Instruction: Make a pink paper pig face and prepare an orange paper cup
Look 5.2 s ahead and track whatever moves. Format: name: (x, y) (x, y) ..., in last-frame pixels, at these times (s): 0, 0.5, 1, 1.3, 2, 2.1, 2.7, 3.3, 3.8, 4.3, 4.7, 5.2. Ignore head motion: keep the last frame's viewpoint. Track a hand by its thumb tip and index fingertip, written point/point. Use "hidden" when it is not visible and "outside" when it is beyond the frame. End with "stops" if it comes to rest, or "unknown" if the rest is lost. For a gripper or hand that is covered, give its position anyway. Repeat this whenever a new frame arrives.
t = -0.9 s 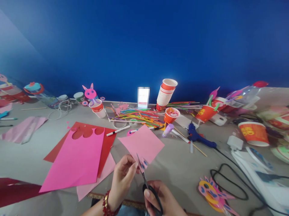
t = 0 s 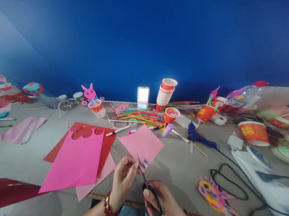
black-handled scissors: (146, 184) (146, 183) (145, 183) (145, 183) (166, 169) (158, 164) (156, 158) (153, 158) (160, 152) (161, 152) (148, 162) (147, 161)
small pink and blue paper cutout: hidden hidden hidden hidden hidden hidden hidden hidden hidden (146, 155) (141, 147) (142, 147)
left hand: (138, 162)/(138, 169) (137, 162)/(138, 168) (137, 161)/(138, 167) (137, 160)/(138, 167) (135, 158)/(135, 163) (136, 158)/(136, 164) (137, 159)/(141, 162) (137, 160)/(137, 167) (137, 173)/(128, 190) (145, 151)/(143, 157) (138, 144)/(139, 150) (138, 146)/(139, 151)
right hand: (145, 188)/(147, 205) (144, 188)/(145, 202) (144, 187)/(145, 202) (143, 187)/(143, 202) (150, 175)/(153, 173) (146, 168)/(148, 167) (143, 166)/(147, 162) (143, 169)/(147, 165) (148, 161)/(151, 159) (150, 156)/(151, 157) (144, 164)/(144, 169) (143, 166)/(143, 169)

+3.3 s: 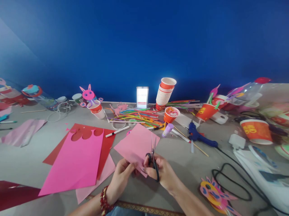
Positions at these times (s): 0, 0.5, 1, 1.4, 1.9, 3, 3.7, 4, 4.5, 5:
black-handled scissors: (153, 159) (159, 153) (161, 153) (148, 163) (146, 162) (146, 161) (146, 161) (146, 161) (145, 161) (150, 158)
small pink and blue paper cutout: hidden hidden (146, 156) (140, 148) stops
left hand: (137, 161)/(137, 168) (136, 175)/(127, 192) (145, 152)/(143, 158) (137, 145)/(138, 151) (138, 147)/(138, 152) (139, 149)/(140, 153) stops
right hand: (143, 170)/(147, 166) (147, 162)/(150, 159) (150, 157)/(150, 158) (144, 166)/(144, 170) stops

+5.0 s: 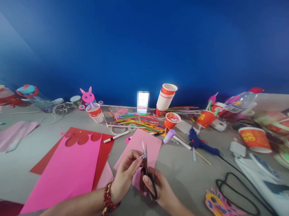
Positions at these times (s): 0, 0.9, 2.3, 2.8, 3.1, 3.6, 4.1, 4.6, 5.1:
black-handled scissors: (152, 167) (161, 160) (159, 215) (153, 209) (153, 207) (154, 209) (154, 183) (146, 180) (147, 181)
left hand: (141, 158)/(141, 163) (141, 158)/(141, 161) (139, 186)/(143, 185) (144, 182)/(142, 183) (146, 184)/(143, 183) (145, 183)/(143, 183) (142, 179)/(143, 181) (140, 179)/(143, 181) (141, 177)/(141, 180)

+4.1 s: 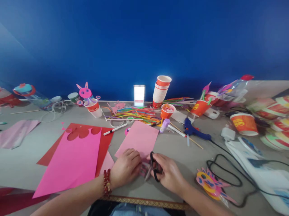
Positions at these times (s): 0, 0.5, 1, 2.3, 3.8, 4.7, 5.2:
black-handled scissors: (152, 166) (144, 164) (145, 165) (164, 151) (149, 158) (159, 152) (161, 151)
small pink and blue paper cutout: hidden hidden hidden (149, 161) (141, 146) (147, 153) (148, 153)
left hand: (140, 164)/(142, 165) (139, 163)/(141, 165) (139, 162)/(139, 165) (148, 159)/(147, 163) (142, 144)/(140, 148) (147, 150)/(144, 154) (149, 152)/(147, 152)
right hand: (156, 172)/(150, 165) (151, 169)/(146, 164) (152, 171)/(148, 166) (150, 156)/(153, 154) (143, 163)/(148, 168) (147, 157)/(151, 159) (149, 157)/(152, 160)

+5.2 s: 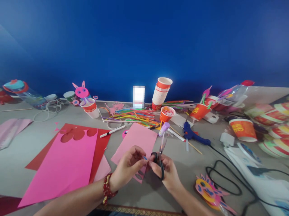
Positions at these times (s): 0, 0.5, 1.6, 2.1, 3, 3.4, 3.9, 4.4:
black-handled scissors: (159, 157) (152, 160) (148, 165) (157, 159) (157, 158) (158, 157) (148, 164) (147, 165)
small pink and blue paper cutout: (146, 158) (145, 158) (139, 153) (146, 162) (146, 161) (145, 160) (138, 150) (139, 150)
left hand: (147, 159)/(145, 157) (145, 156)/(144, 161) (142, 152)/(140, 156) (144, 164)/(144, 165) (144, 161)/(146, 162) (147, 160)/(145, 161) (139, 148)/(138, 153) (139, 149)/(138, 154)
right hand: (147, 163)/(150, 166) (141, 169)/(147, 170) (139, 173)/(147, 176) (145, 163)/(150, 167) (148, 164)/(150, 166) (147, 164)/(151, 167) (140, 171)/(144, 174) (138, 171)/(143, 176)

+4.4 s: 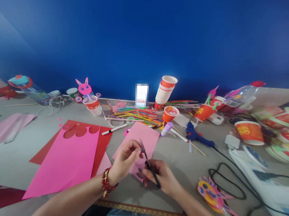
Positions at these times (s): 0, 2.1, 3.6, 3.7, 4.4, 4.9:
black-handled scissors: (149, 164) hidden (167, 158) (166, 156) (165, 154) (160, 155)
left hand: (141, 148)/(140, 153) (136, 155)/(139, 157) (135, 151)/(137, 155) (135, 152)/(138, 156) (135, 156)/(136, 158) (134, 156)/(137, 158)

